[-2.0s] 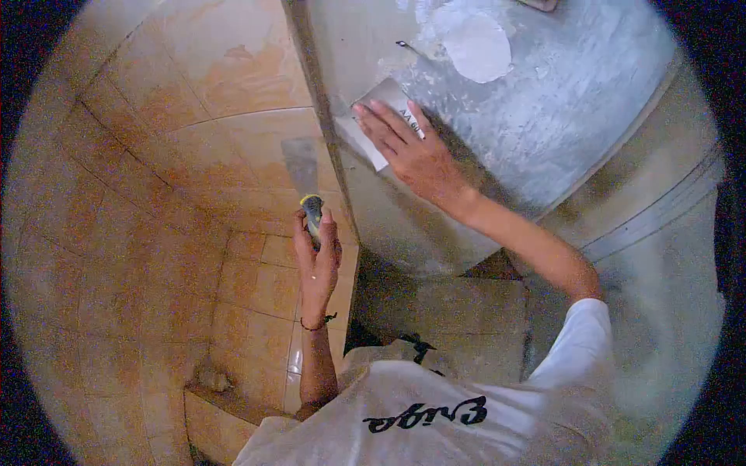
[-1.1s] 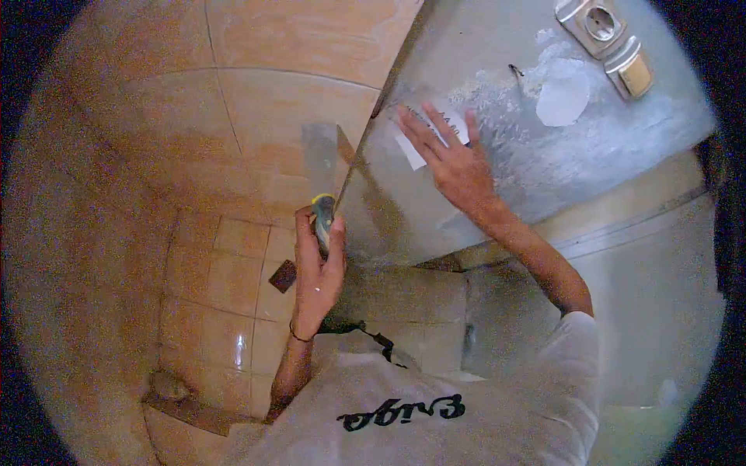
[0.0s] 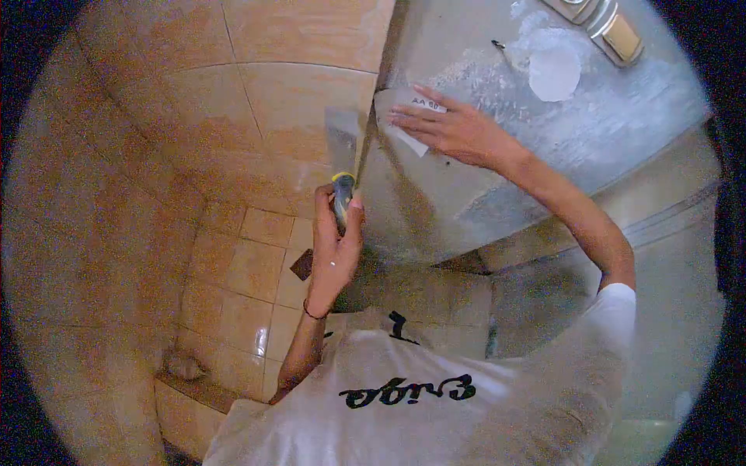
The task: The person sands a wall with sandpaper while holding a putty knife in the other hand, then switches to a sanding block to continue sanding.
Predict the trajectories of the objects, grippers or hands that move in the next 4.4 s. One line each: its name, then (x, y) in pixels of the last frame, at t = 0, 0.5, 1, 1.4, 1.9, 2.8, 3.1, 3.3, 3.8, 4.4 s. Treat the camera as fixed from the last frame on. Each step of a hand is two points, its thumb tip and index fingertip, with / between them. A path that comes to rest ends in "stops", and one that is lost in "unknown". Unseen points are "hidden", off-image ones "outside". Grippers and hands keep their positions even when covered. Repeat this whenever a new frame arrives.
putty knife with grey and yellow handle: (343, 171) (335, 175) (345, 179) (346, 177) (343, 176) (347, 177) (349, 179) (344, 179) (353, 191) (390, 188)
white-backed sandpaper sheet: (417, 120) (416, 112) (425, 94) (423, 107) (418, 114) (457, 114) (465, 127) (451, 120) (486, 134) (533, 162)
left hand: (356, 203)/(344, 194) (349, 205)/(336, 198) (358, 211)/(345, 205) (357, 210)/(341, 203) (355, 206)/(346, 202) (359, 206)/(358, 210) (352, 203)/(354, 206) (346, 203)/(356, 209) (357, 216)/(364, 221) (394, 214)/(397, 215)
right hand: (440, 132)/(404, 115) (437, 128)/(399, 107) (433, 120)/(404, 99) (435, 129)/(396, 108) (433, 132)/(397, 108) (449, 134)/(440, 98) (440, 140)/(442, 101) (435, 143)/(437, 104) (463, 149)/(484, 119) (502, 170)/(531, 149)

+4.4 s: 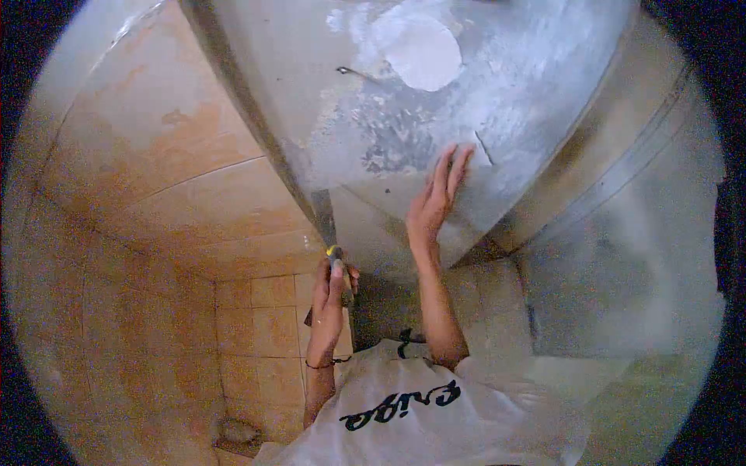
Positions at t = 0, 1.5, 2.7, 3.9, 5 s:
putty knife with grey and yellow handle: (331, 242) (315, 237) (312, 230) (306, 226) (310, 223)
white-backed sandpaper sheet: (464, 155) (367, 155) (324, 146) (312, 141) (299, 146)
left hand: (338, 266)/(348, 261) (322, 255)/(331, 248) (318, 251)/(329, 251) (313, 245)/(321, 244) (315, 245)/(322, 238)
right hand: (436, 177)/(455, 143) (355, 181)/(346, 154) (323, 145)/(344, 150) (299, 129)/(321, 128) (286, 133)/(307, 130)

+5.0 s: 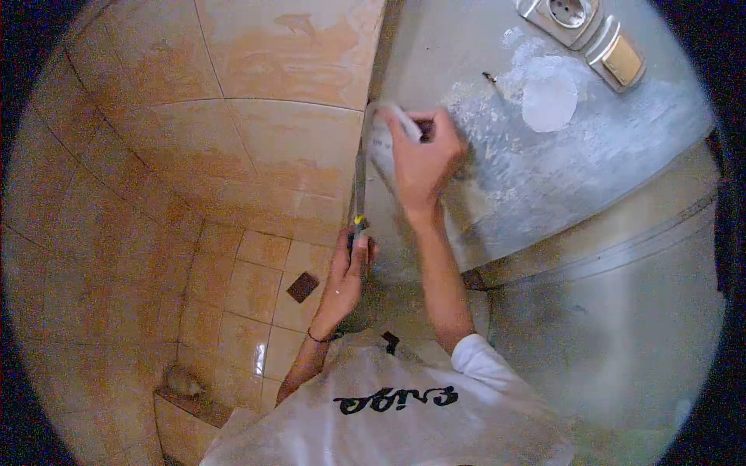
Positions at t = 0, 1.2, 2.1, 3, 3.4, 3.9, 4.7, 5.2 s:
putty knife with grey and yellow handle: (359, 213) (359, 217) (366, 219) (376, 220) (378, 222) (375, 220) (389, 216) (387, 226)
white-backed sandpaper sheet: (393, 132) (397, 149) (436, 164) (469, 198) (488, 185) (503, 163) (499, 163) (463, 187)
left hand: (362, 239)/(364, 232) (361, 240)/(363, 231) (368, 243)/(371, 237) (377, 246)/(380, 242) (378, 248)/(378, 242) (376, 247)/(376, 244) (395, 242)/(392, 236) (392, 250)/(394, 253)
right hand: (385, 113)/(408, 120) (392, 135)/(410, 143) (438, 158)/(442, 143) (454, 200)/(483, 176) (469, 190)/(495, 161) (471, 188)/(492, 163) (471, 173)/(481, 169) (435, 193)/(448, 181)

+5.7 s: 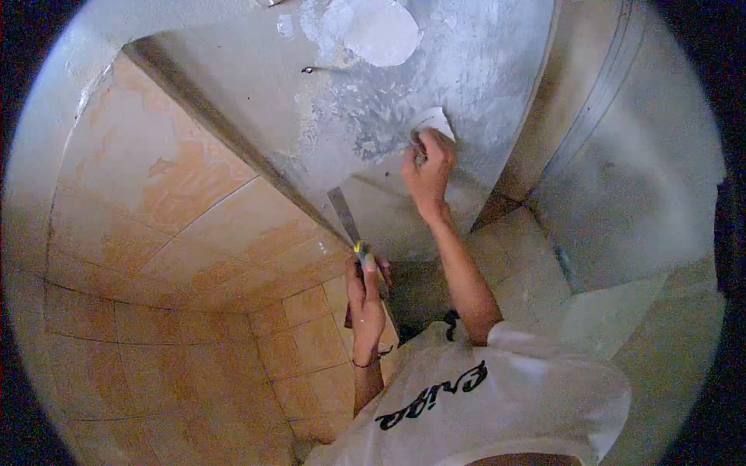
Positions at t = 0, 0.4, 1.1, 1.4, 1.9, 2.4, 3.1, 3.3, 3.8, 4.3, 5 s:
putty knife with grey and yellow handle: (356, 240) (370, 235) (425, 204) (458, 188) (452, 188) (435, 195) (436, 199) (441, 190) (438, 194) (409, 206) (378, 218)
white-backed sandpaper sheet: (432, 127) (438, 129) (491, 123) (498, 117) (520, 111) (492, 122) (518, 106) (479, 99) (472, 109) (455, 123) (450, 99)
left hand: (365, 261)/(373, 256) (381, 256)/(389, 257) (445, 223)/(440, 217) (476, 202)/(475, 204) (474, 204)/(470, 210) (452, 213)/(450, 214) (456, 214)/(451, 215) (461, 206)/(457, 207) (457, 210)/(456, 213) (424, 228)/(426, 225) (391, 236)/(393, 230)
right hand: (411, 148)/(416, 146) (429, 140)/(431, 134) (477, 140)/(478, 128) (488, 136)/(488, 126) (505, 123)/(503, 120) (477, 139)/(480, 131) (503, 118)/(500, 113) (468, 124)/(468, 108) (464, 125)/(469, 123) (437, 141)/(439, 132) (439, 112)/(448, 117)

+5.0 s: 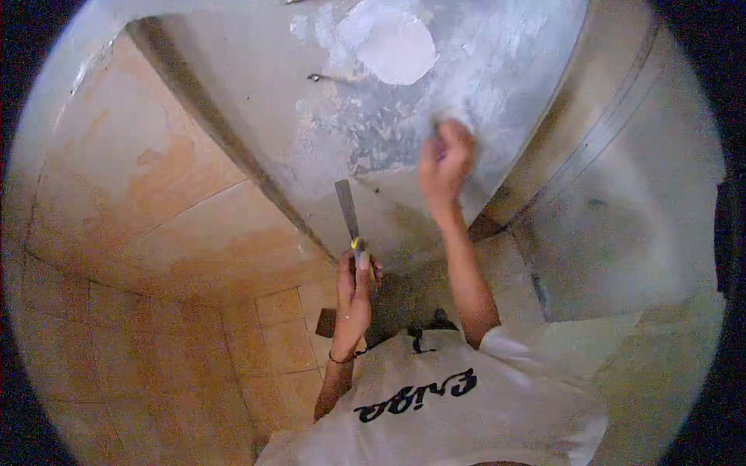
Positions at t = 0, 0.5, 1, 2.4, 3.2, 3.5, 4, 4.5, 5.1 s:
putty knife with grey and yellow handle: (354, 236) (380, 233) (419, 226) (387, 238) (355, 240) (351, 249) (367, 245) (385, 242) (407, 237)
white-backed sandpaper sheet: (446, 126) (479, 134) (512, 141) (463, 141) (413, 152) (429, 146) (430, 145) (452, 157) (480, 147)
left hand: (365, 257)/(368, 249) (392, 256)/(395, 248) (432, 248)/(428, 239) (405, 259)/(405, 253) (368, 264)/(370, 257) (365, 271)/(367, 262) (380, 267)/(383, 263) (399, 267)/(405, 268) (423, 258)/(425, 256)
right hand: (433, 137)/(441, 145) (465, 148)/(469, 151) (489, 150)/(490, 150) (450, 159)/(460, 161) (382, 180)/(394, 165) (398, 169)/(407, 169) (412, 164)/(424, 166) (434, 178)/(444, 181) (449, 168)/(458, 157)

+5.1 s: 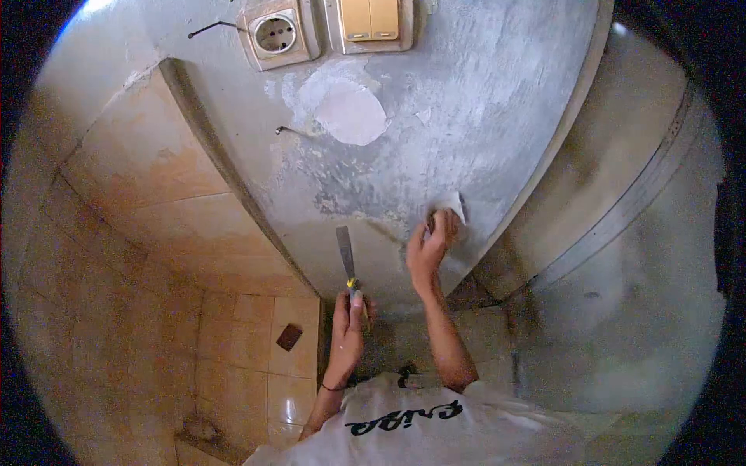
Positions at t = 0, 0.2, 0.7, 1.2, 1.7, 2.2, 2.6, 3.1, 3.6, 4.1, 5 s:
putty knife with grey and yellow handle: (351, 276) (350, 279) (327, 274) (308, 269) (316, 269) (325, 275) (332, 273) (311, 274) (303, 275) (328, 276) (310, 283)
white-backed sandpaper sheet: (446, 213) (432, 226) (434, 220) (380, 205) (375, 218) (381, 215) (383, 218) (403, 213) (362, 204) (409, 218) (402, 200)
left hand: (357, 297)/(364, 298) (357, 300)/(365, 300) (331, 296)/(339, 294) (308, 289)/(318, 287) (319, 291)/(326, 292) (331, 296)/(339, 299) (337, 295)/(343, 298) (313, 294)/(320, 294) (304, 294)/(313, 297) (331, 297)/(339, 300) (314, 303)/(321, 301)
right hand: (411, 226)/(423, 218) (410, 235)/(419, 239) (404, 227)/(410, 227) (354, 224)/(365, 223) (362, 239)/(369, 234) (361, 243)/(371, 216) (369, 242)/(378, 226) (371, 229)/(387, 214) (347, 227)/(348, 224) (383, 238)/(395, 221) (369, 223)/(377, 215)

